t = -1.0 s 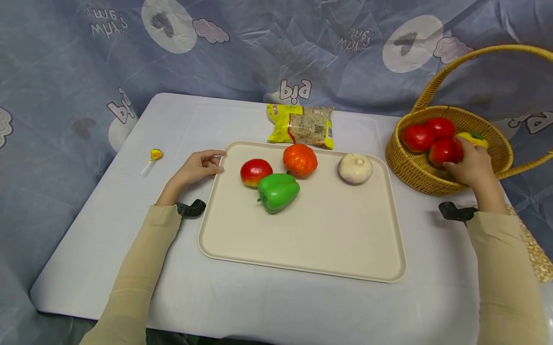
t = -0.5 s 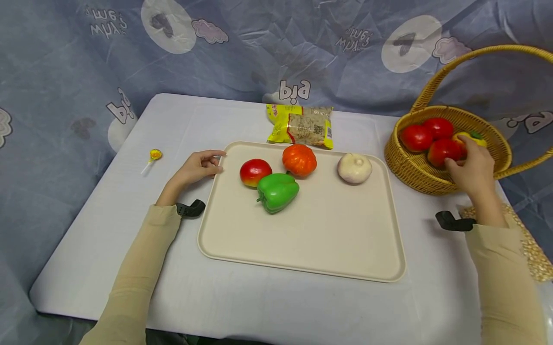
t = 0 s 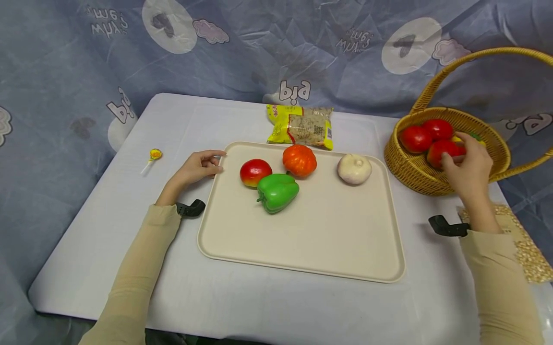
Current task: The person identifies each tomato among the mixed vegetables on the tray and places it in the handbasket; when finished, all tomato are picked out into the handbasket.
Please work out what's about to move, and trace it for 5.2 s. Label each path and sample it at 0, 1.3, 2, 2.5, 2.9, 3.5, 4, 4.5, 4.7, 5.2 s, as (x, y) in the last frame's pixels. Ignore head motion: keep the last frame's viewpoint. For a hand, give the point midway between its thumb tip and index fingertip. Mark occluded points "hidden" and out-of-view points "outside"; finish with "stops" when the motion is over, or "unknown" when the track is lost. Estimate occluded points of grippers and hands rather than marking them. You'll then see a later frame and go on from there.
red tomato with yellowish patch: (256, 172) (256, 172) (256, 172) (256, 172) (256, 172) (252, 174) (254, 168) (267, 152) (278, 149) (312, 153)
right hand: (458, 141) (379, 131) (313, 143) (282, 153) (267, 161) (254, 169) (256, 164) (271, 149) (282, 145) (318, 148)

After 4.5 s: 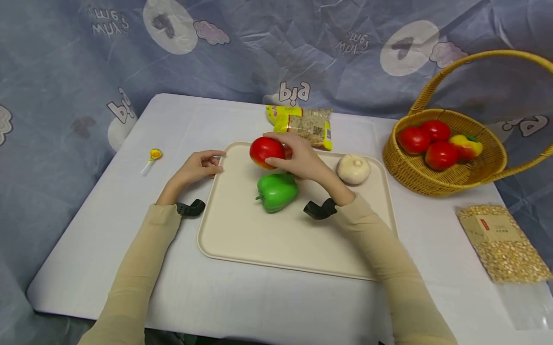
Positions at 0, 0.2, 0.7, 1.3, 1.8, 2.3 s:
red tomato with yellowish patch: (267, 152) (278, 149) (312, 153) (369, 153) (428, 151) (431, 157)
right hand: (271, 149) (282, 146) (318, 148) (378, 150) (438, 145) (441, 150)

